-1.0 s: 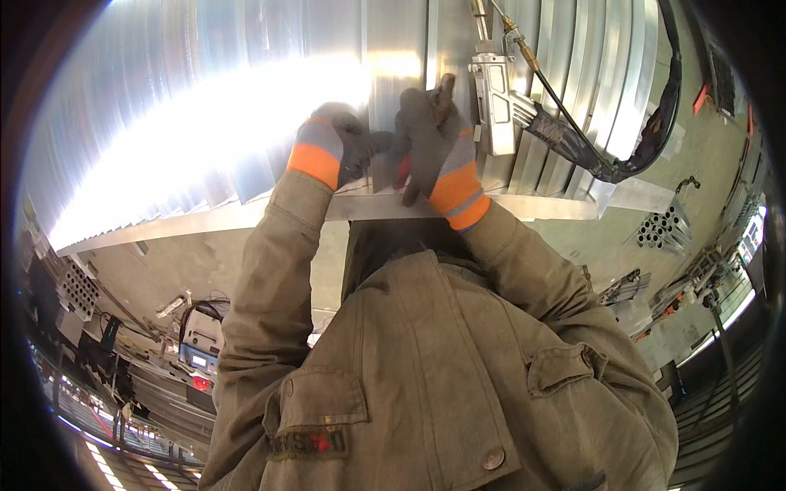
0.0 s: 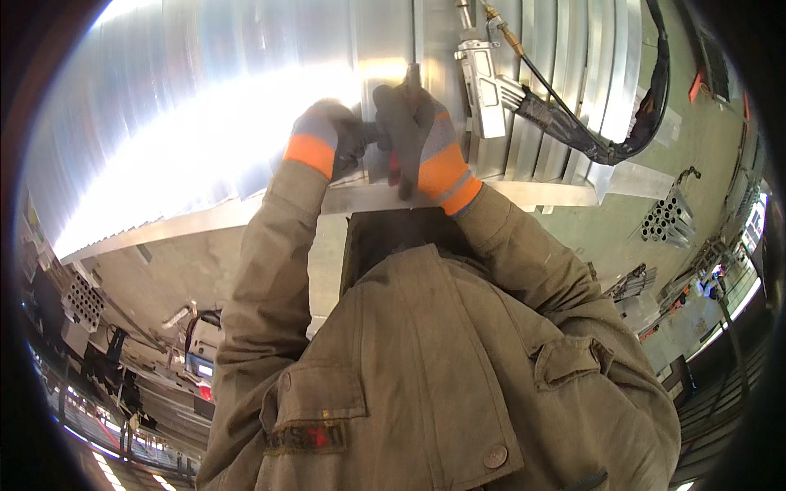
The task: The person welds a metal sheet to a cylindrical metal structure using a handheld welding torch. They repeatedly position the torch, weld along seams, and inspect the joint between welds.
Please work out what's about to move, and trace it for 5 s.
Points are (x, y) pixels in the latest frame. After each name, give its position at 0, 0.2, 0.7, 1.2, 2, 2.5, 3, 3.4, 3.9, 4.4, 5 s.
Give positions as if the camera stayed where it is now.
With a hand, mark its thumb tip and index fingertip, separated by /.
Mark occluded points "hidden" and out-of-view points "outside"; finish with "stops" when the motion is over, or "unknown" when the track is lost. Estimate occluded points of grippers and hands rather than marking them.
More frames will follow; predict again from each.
red-handled pliers: (405, 125) (457, 116) (430, 119) (552, 170) (484, 138) (463, 139) (475, 139) (603, 181) (618, 180) (617, 139) (615, 124)
left hand: (368, 135)/(352, 141) (382, 127)/(359, 143) (381, 123)/(355, 144) (378, 121)/(361, 133) (426, 109)/(402, 134) (428, 107)/(403, 133) (422, 109)/(399, 132) (428, 113)/(398, 126) (469, 149)/(451, 153) (456, 145)/(441, 150) (461, 142)/(441, 144)
right hand: (377, 95)/(384, 111) (435, 72)/(422, 104) (405, 78)/(400, 105) (546, 118)/(524, 139) (463, 108)/(456, 122) (446, 112)/(442, 120) (448, 113)/(441, 119) (596, 146)/(569, 156) (616, 141)/(590, 154) (684, 130)/(683, 136) (642, 118)/(645, 119)

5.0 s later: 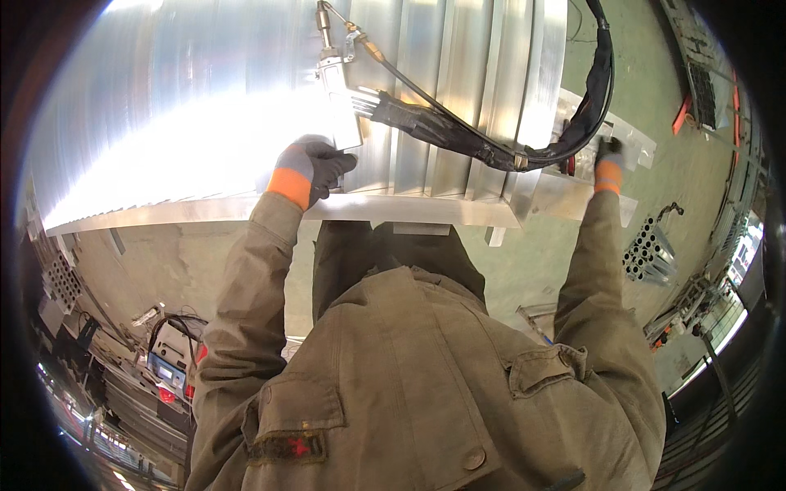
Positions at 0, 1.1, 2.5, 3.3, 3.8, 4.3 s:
silver handheld welding torch: (338, 98) (461, 146) (430, 145) (432, 151) (434, 153) (422, 147)
left hand: (356, 158)/(340, 160) (362, 164)/(352, 173) (360, 161)/(342, 167) (353, 160)/(340, 162) (339, 184)/(347, 174) (348, 173)/(345, 167)
right hand: (599, 135)/(605, 138) (498, 199)/(490, 142) (455, 186)/(436, 163) (469, 188)/(445, 161) (476, 176)/(447, 156) (476, 154)/(439, 151)

